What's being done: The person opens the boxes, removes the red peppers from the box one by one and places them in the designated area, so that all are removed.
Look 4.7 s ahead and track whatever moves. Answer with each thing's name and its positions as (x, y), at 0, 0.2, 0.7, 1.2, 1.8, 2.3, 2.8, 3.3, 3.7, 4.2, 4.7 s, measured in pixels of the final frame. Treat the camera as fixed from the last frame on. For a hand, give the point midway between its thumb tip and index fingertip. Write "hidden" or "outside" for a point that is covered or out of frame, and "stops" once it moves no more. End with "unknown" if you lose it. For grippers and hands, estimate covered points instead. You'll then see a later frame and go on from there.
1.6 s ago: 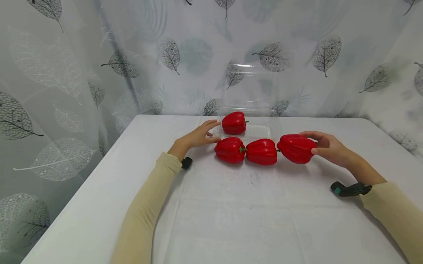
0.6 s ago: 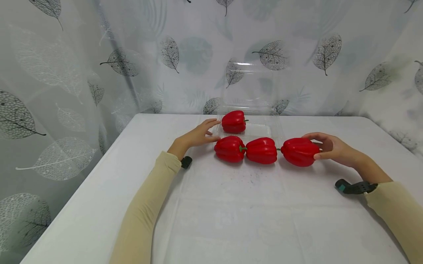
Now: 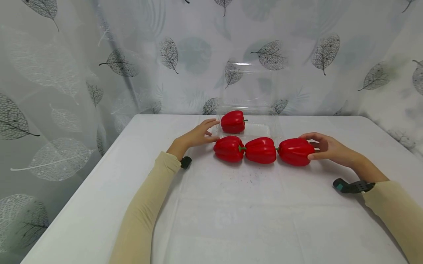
right hand: (305, 148) (303, 148) (304, 146) (306, 142) (308, 140) (309, 138) (308, 135) (309, 133) (306, 132) (299, 135) (290, 135)

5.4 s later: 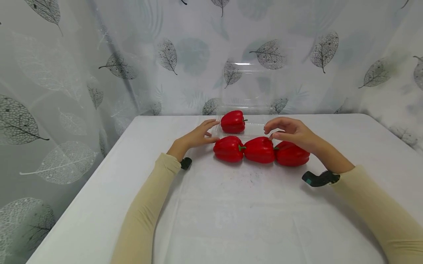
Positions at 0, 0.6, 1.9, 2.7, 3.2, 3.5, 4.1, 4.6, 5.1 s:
right hand: (271, 132) (264, 130) (249, 126) (244, 123) (244, 122) stops

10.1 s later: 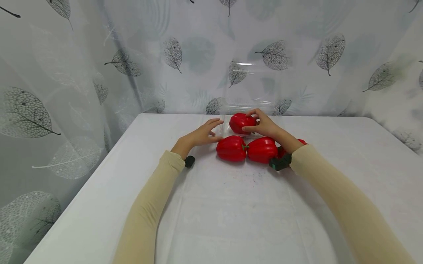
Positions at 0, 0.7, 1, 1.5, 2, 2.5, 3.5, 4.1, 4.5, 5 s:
right hand: (248, 121) (247, 121) (247, 120) (249, 120) (251, 121) (254, 121) (258, 117) (259, 117) (259, 117) (259, 120)

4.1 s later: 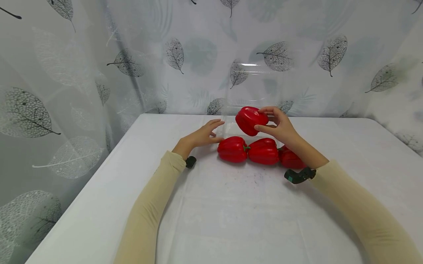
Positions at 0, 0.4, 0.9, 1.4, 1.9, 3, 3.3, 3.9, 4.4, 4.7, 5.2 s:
red bell pepper: (251, 120) (251, 121) (251, 125) (250, 129) (250, 131) (249, 142) (248, 147) (243, 160) (240, 168) stops
right hand: (260, 118) (260, 118) (260, 121) (260, 126) (260, 128) (260, 141) (260, 146) (255, 158) (250, 166) (248, 169) (248, 170)

